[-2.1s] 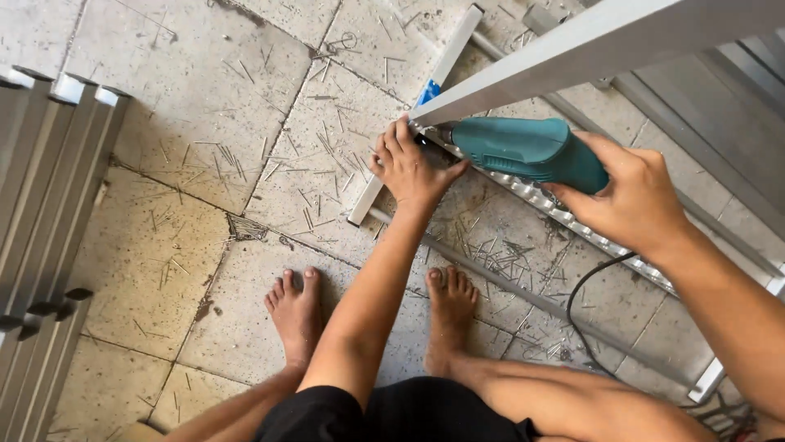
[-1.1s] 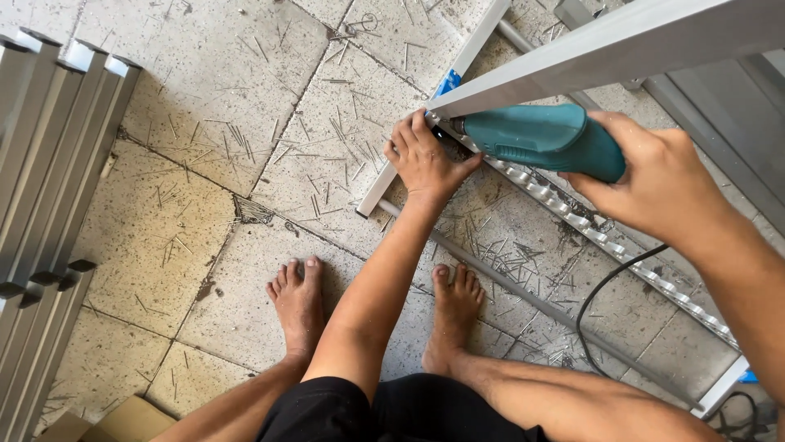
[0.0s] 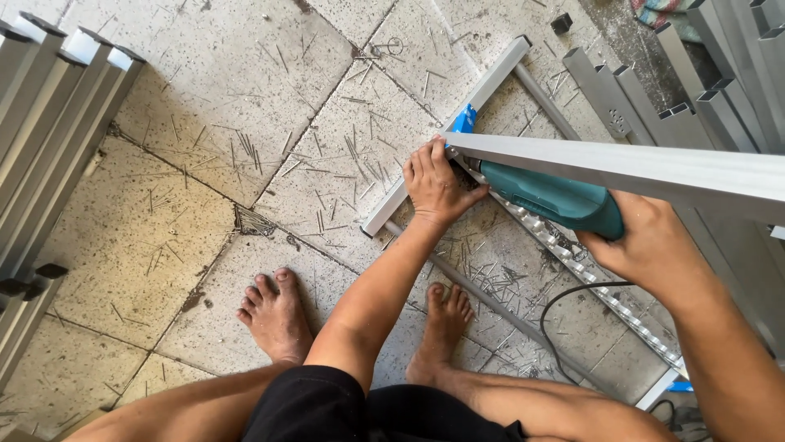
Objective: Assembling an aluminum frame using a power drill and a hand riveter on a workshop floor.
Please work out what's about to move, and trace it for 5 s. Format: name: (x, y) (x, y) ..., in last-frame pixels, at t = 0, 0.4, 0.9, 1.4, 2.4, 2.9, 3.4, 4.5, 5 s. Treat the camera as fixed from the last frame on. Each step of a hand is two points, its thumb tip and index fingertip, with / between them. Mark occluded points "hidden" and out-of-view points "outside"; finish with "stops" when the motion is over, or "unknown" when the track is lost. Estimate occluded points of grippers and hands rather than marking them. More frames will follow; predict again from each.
teal Makita power drill: (549, 199) (550, 202) (549, 204) (565, 205) (635, 56) (685, 13) (684, 7) (636, 23) (607, 131)
right hand: (592, 239)/(592, 180) (586, 244)/(592, 192) (583, 245)/(577, 185) (598, 246)/(608, 195) (647, 100)/(674, 31) (715, 42)/(720, 56) (709, 45)/(717, 56) (656, 57)/outside unknown

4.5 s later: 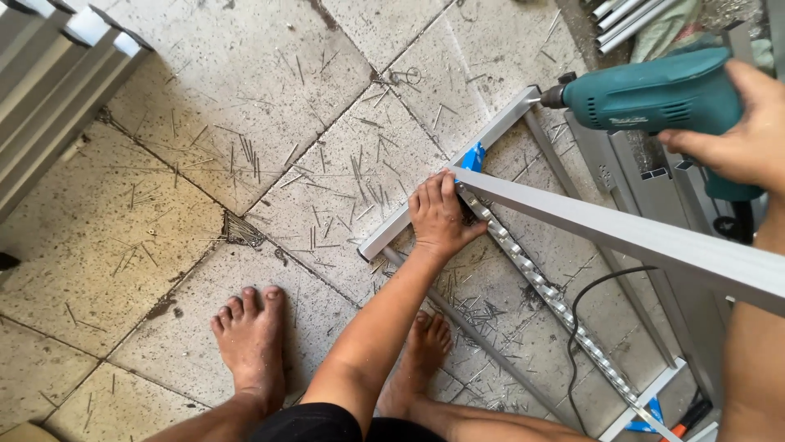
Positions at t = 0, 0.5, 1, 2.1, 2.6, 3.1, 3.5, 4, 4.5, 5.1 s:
teal Makita power drill: (660, 101) (610, 215) (543, 366) (406, 350) (400, 345) (653, 392) outside outside outside outside
left hand: (488, 223)/(450, 170) (487, 228)/(447, 172) (489, 220)/(448, 167) (496, 229)/(466, 182) (479, 233)/(450, 186) (450, 242)/(442, 167) (445, 415)/(412, 391) (441, 404)/(423, 380) (471, 373)/(467, 357) outside/(510, 432)

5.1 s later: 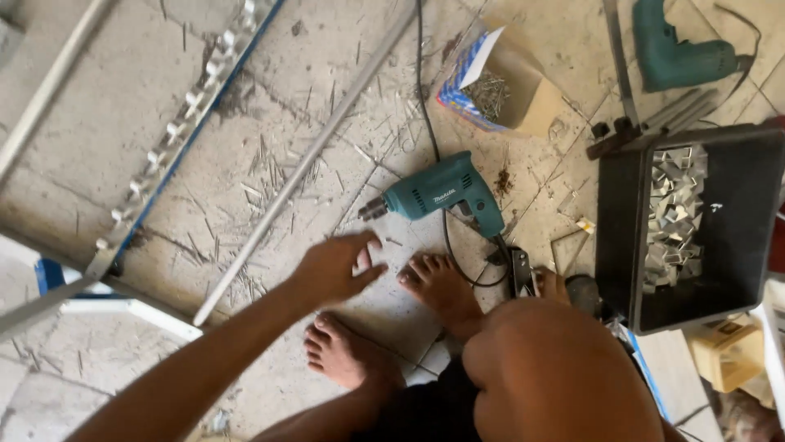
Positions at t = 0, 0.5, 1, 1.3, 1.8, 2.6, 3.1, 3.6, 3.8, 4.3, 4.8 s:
black hand riveter with yellow grips: (522, 275) (532, 221) (318, 322) (321, 333) (340, 323) (329, 241) (292, 289) (285, 285) (274, 292) (286, 289) (282, 289)
left hand: (377, 269)/(372, 250) (406, 293)/(389, 238) (350, 322)/(317, 310) (347, 322)/(322, 317) (358, 327)/(343, 319) (250, 368)/(228, 353) (172, 360)/(205, 356) (168, 377)/(204, 348) (153, 385)/(198, 364) (155, 391)/(203, 368) (148, 397)/(199, 369)
right hand: (561, 295)/(567, 292) (513, 263)/(535, 234) (453, 112)/(454, 101) (467, 127)/(465, 118) (344, 302)/(332, 307) (340, 325)/(336, 299) (279, 379)/(289, 374) (277, 358)/(293, 333) (277, 355)/(285, 334) (298, 340)/(301, 323) (297, 343)/(304, 328)

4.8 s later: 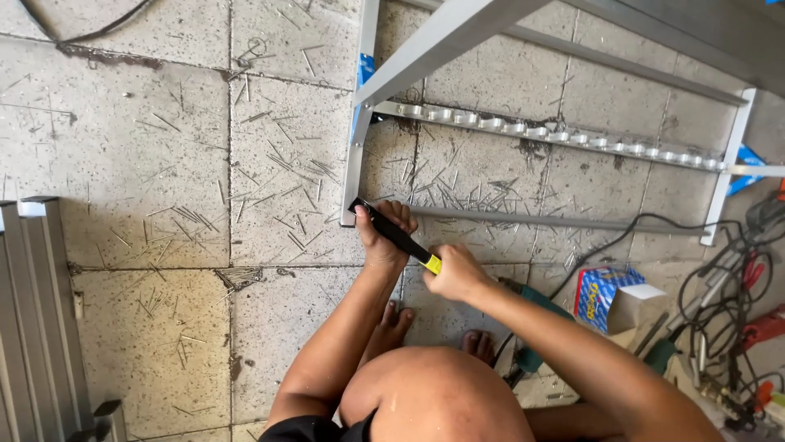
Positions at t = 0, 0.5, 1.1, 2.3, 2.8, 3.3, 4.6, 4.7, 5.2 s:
black hand riveter with yellow grips: (401, 238) (405, 240) (410, 242) (443, 329) (403, 325) (367, 288) (450, 272) (447, 276) (445, 262)
left hand: (350, 206)/(389, 226) (354, 204)/(391, 224) (350, 204)/(386, 222) (439, 339)/(448, 304) (405, 349)/(407, 294) (348, 307)/(384, 264) (396, 292)/(413, 280) (400, 292)/(409, 279) (402, 268)/(403, 270)
right hand: (425, 279)/(433, 275) (424, 288)/(440, 279) (441, 292)/(458, 281) (599, 297)/(600, 285) (581, 285)/(581, 278) (682, 254)/(696, 201) (445, 215)/(455, 188) (445, 216)/(455, 192) (453, 222)/(461, 194)

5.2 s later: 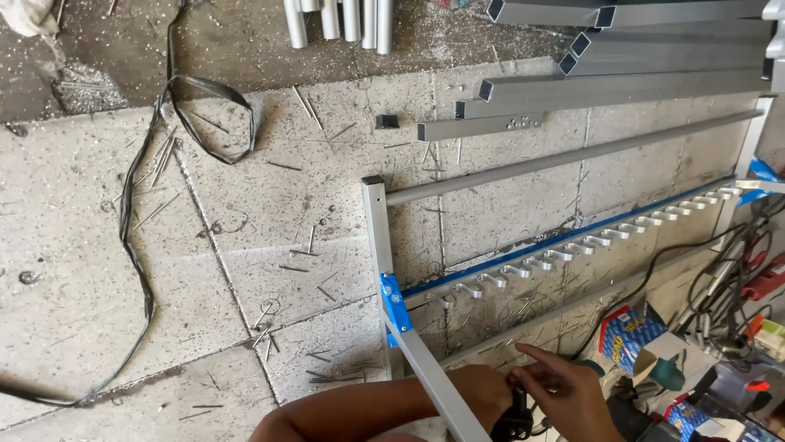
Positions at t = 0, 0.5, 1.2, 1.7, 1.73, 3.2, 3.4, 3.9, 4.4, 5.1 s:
black hand riveter with yellow grips: (515, 414) (514, 394) (467, 258) (473, 248) (474, 246) (470, 260) (468, 259) (471, 264) (466, 255) (473, 266)
small silver blind rivet: (514, 366) (500, 348) (393, 208) (394, 201) (394, 200) hidden hidden hidden hidden hidden
left hand: (480, 429)/(476, 418) (514, 432)/(487, 408) (395, 383)/(391, 385) (396, 320)/(395, 276) (398, 318)/(394, 274) (450, 219)/(468, 219) (449, 203)/(472, 221) (439, 196)/(464, 219) (430, 193)/(467, 214) (431, 197)/(459, 215)
right hand: (520, 383)/(518, 344) (530, 408)/(524, 346) (497, 284)/(477, 300) (498, 264)/(490, 292) (498, 263)/(487, 286) (461, 284)/(476, 292) (454, 291)/(465, 301) (497, 304)/(500, 296) (463, 304)/(479, 287) (493, 294)/(510, 275)

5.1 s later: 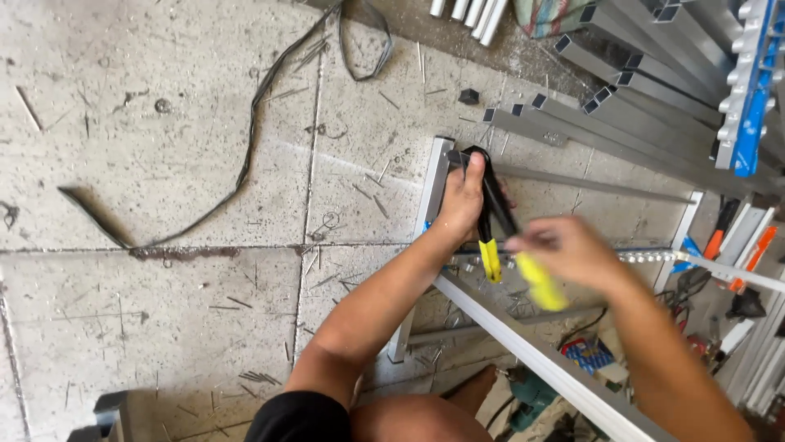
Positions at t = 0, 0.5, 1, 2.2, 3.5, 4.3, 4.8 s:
black hand riveter with yellow grips: (495, 215) (489, 208) (492, 204) (605, 364) outside (441, 422) (431, 410)
left hand: (474, 150)/(487, 177) (470, 144)/(493, 175) (468, 143)/(492, 170) (464, 155)/(470, 141) outside outside/(474, 413) (478, 417)/(466, 395)
right hand: (514, 232)/(524, 228) (479, 253)/(491, 255) (476, 247)/(494, 248) (620, 402)/(614, 386) unknown

